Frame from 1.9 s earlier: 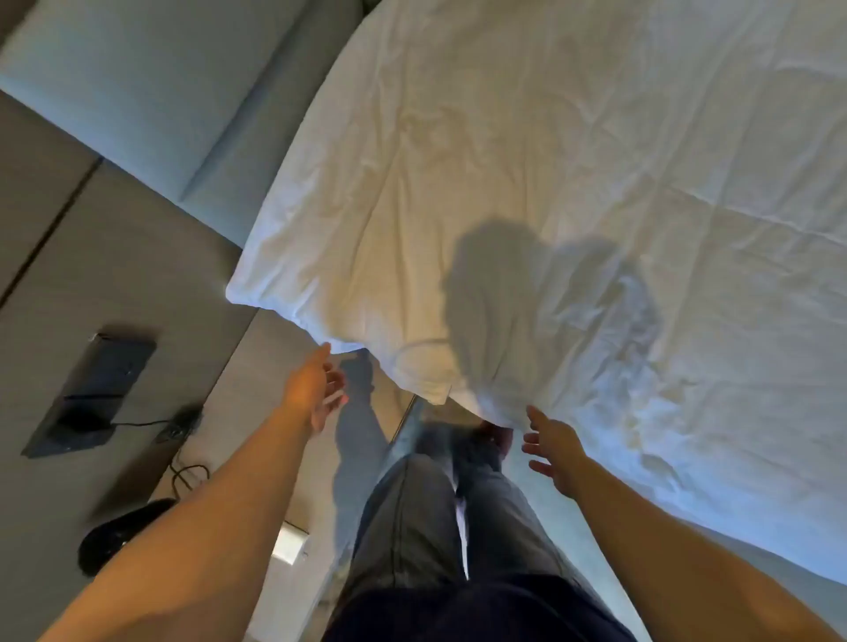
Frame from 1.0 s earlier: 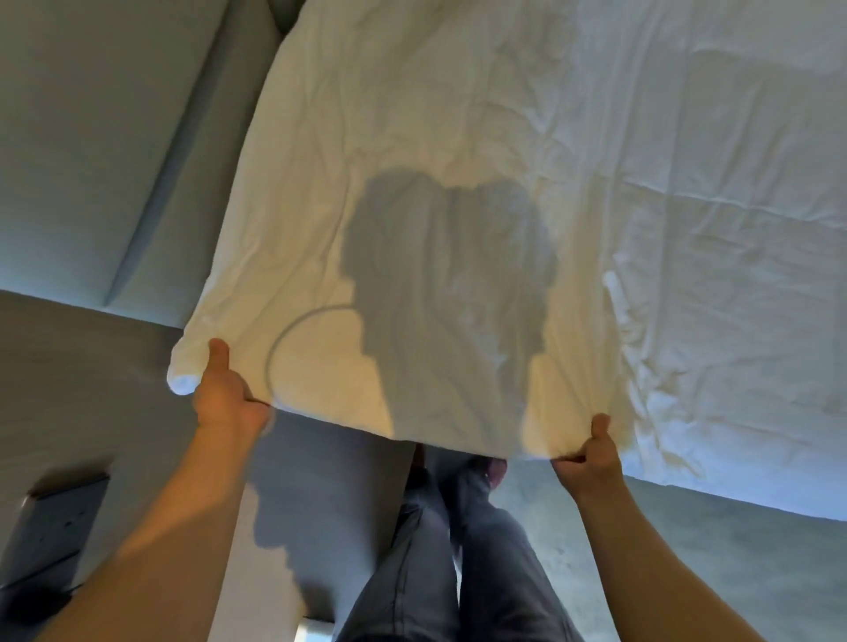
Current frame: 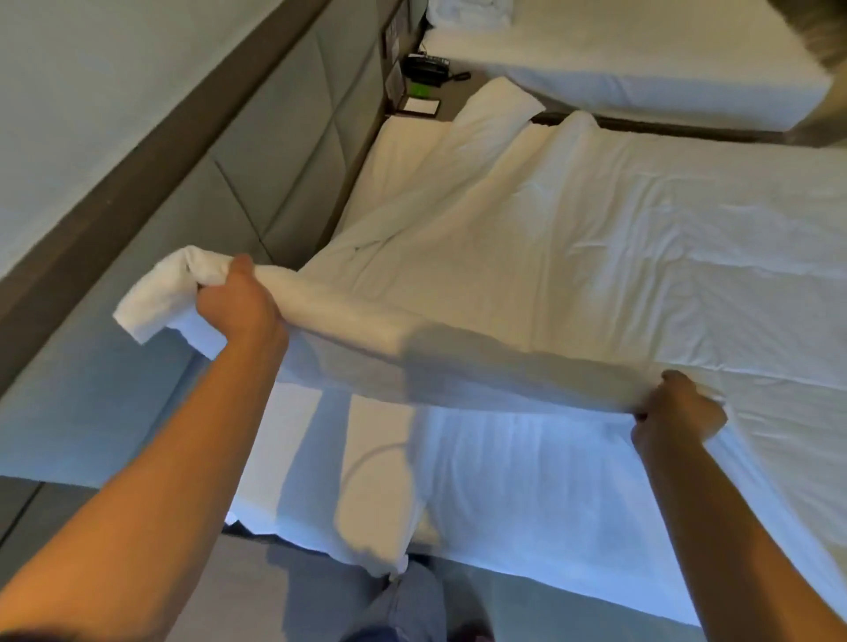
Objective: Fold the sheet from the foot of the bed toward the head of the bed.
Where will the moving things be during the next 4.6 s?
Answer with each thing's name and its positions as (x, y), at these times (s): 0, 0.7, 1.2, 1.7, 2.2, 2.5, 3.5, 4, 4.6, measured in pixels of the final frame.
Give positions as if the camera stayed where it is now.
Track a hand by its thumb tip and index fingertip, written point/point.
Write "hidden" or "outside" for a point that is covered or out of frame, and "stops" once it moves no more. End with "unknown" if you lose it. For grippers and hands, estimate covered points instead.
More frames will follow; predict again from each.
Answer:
white duvet sheet: (569, 265) (535, 227) (520, 254) (545, 235) (548, 277) (539, 323) (470, 289) (465, 266) (481, 268)
left hand: (251, 258)/(234, 267) (338, 299)/(334, 322) (337, 279)/(344, 287) (322, 270)/(316, 287) (269, 339)/(261, 344) (270, 441)/(271, 451) (306, 328)/(301, 326) (305, 285)/(324, 301) (293, 267)/(293, 277)
right hand: (653, 374)/(661, 381) (523, 337)/(514, 349) (545, 332)/(527, 345) (570, 315)/(573, 354) (598, 384)/(591, 415) (570, 471)/(564, 503) (344, 284)/(368, 274) (352, 262)/(357, 266) (390, 259)/(393, 262)

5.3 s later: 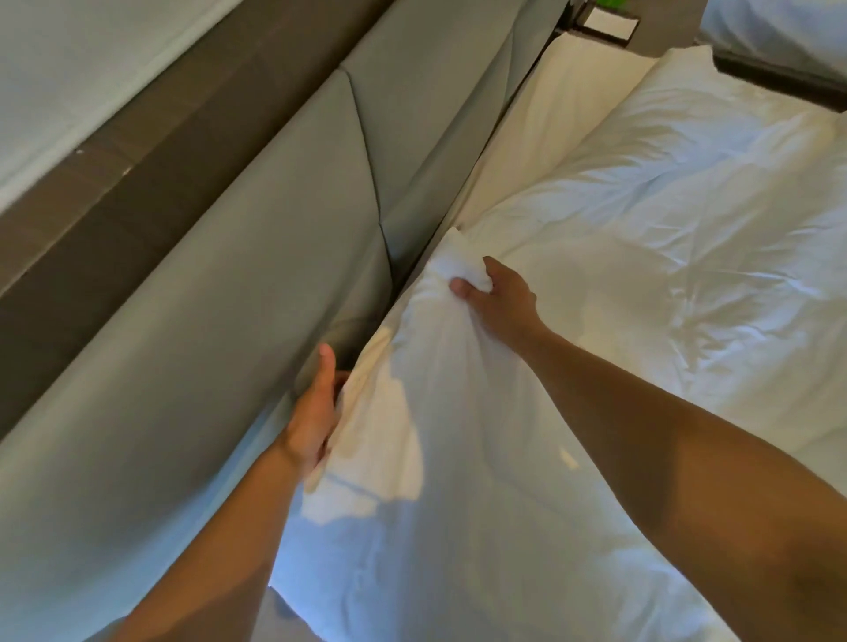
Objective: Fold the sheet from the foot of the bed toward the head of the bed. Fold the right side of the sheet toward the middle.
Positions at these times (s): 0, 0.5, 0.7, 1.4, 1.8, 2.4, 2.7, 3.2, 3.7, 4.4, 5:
white duvet sheet: (622, 331) (650, 375) (682, 413) (803, 436) outside outside outside outside outside outside outside
left hand: (339, 350)/(380, 383) (356, 388)/(336, 399) (349, 395)/(336, 402) (677, 442)/(650, 390) (650, 366)/(613, 348) (785, 531)/(758, 479) outside outside outside outside outside
right hand: (457, 274)/(471, 274) (439, 393)/(449, 345) (472, 415)/(485, 368) outside outside outside outside outside outside outside outside

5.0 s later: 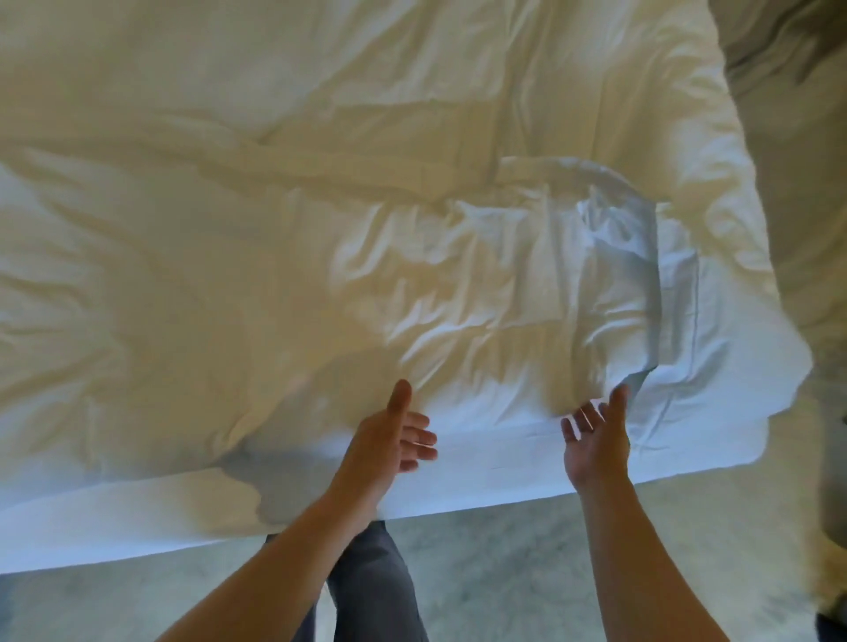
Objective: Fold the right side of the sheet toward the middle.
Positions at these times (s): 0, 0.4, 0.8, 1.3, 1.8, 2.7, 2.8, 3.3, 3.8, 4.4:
white duvet sheet: (344, 185) (467, 198) (556, 161) (592, 151) (617, 175) (610, 181) (616, 180) (761, 149) (673, 173) (672, 185)
left hand: (407, 376)/(429, 428) (568, 319)/(546, 268) (570, 317)/(543, 273) (576, 297)/(536, 269) (614, 307)/(573, 274) (666, 306)/(617, 270) (690, 260)/(645, 220) (731, 167)/(696, 184) (725, 251)/(691, 229) (745, 280)/(721, 255)
right hand: (624, 380)/(589, 398) (739, 408)/(666, 388) unknown

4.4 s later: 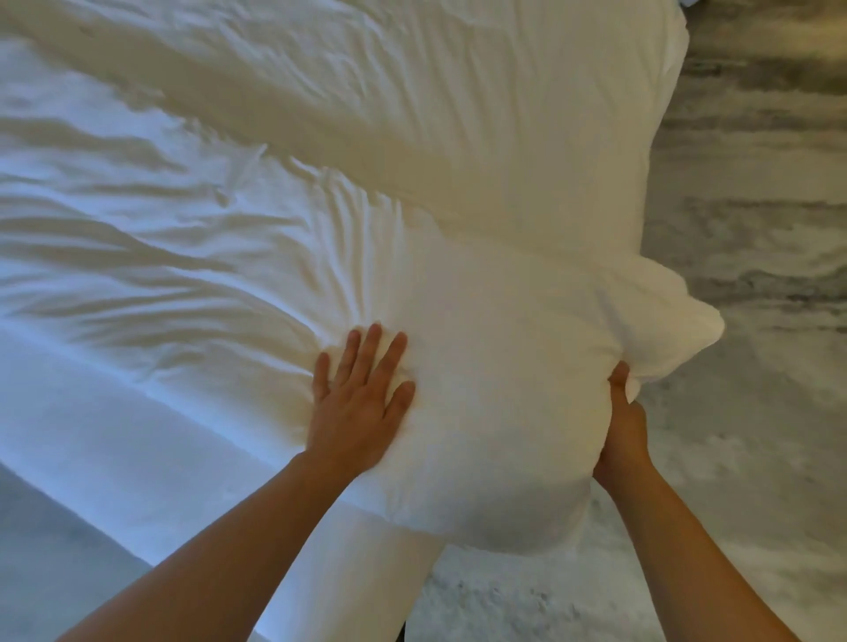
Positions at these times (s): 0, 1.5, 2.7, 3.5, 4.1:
white duvet sheet: (344, 212) (458, 153) (525, 51) (549, 29) outside
left hand: (404, 384)/(398, 338) (512, 249)/(457, 257) (605, 76)/(563, 85) (603, 80)/(562, 90) (592, 41)/(576, 70)
right hand: (608, 364)/(582, 383) (627, 104)/(612, 148) outside/(654, 23) (671, 10)/(665, 25) outside

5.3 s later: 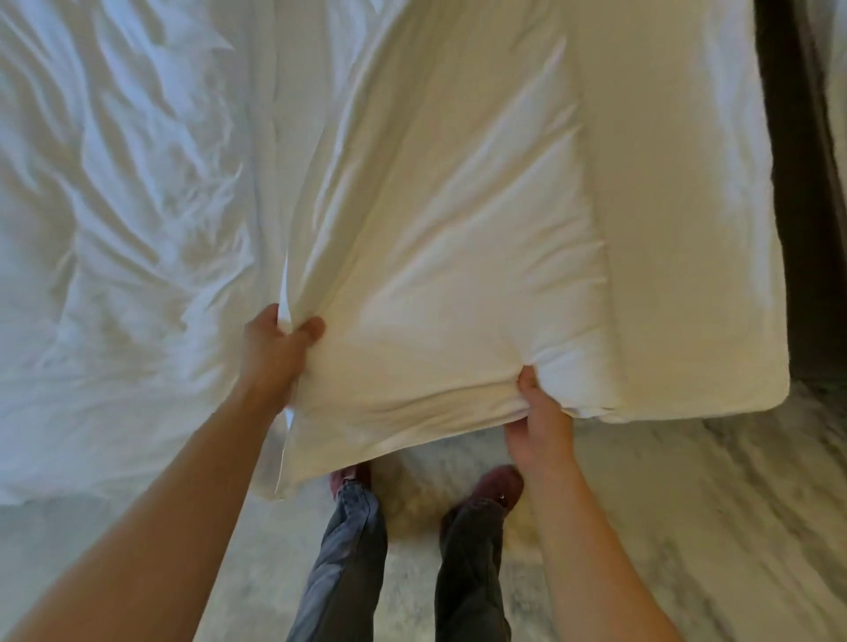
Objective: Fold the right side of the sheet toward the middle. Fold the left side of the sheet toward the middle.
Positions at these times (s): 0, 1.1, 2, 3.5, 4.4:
white duvet sheet: (291, 199) (283, 216) (271, 176) (238, 107) (282, 122)
left hand: (327, 322)/(314, 314) (247, 326)/(247, 340) (140, 295)/(112, 247) (165, 189)/(207, 167) (364, 38)/(370, 48)
right hand: (515, 369)/(518, 359) (572, 396)/(574, 410) (192, 304)/(287, 262) (182, 228)/(301, 251) (232, 222)/(318, 263)

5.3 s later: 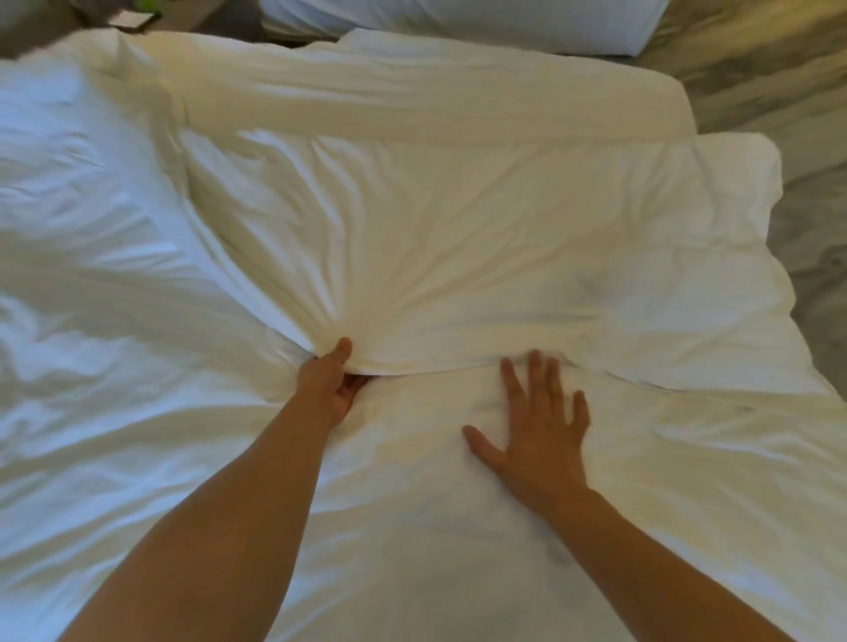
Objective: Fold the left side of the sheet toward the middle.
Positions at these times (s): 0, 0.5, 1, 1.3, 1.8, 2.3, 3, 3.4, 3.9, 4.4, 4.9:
white duvet sheet: (384, 357) (320, 334) (295, 339) (256, 343) (240, 345) (171, 331) (113, 305) (98, 313) (63, 298) (49, 306) (3, 280)
left hand: (353, 342)/(345, 345) (310, 315)/(318, 321) (213, 253)/(210, 257) (170, 336)/(168, 310) (190, 330)/(191, 312) (143, 263)/(100, 255) (20, 244)/(39, 231) (9, 271)/(26, 261) outside/(3, 237) (6, 294)/(15, 277) outside
right hand: (468, 426)/(506, 360) (378, 362)/(414, 327) (382, 360)/(419, 325) (386, 363)/(418, 326) (300, 335)/(341, 295) (218, 319)/(258, 293) (232, 323)/(263, 296) (235, 327)/(265, 299) (227, 323)/(266, 298) (96, 287)/(153, 260) (26, 303)/(72, 273)

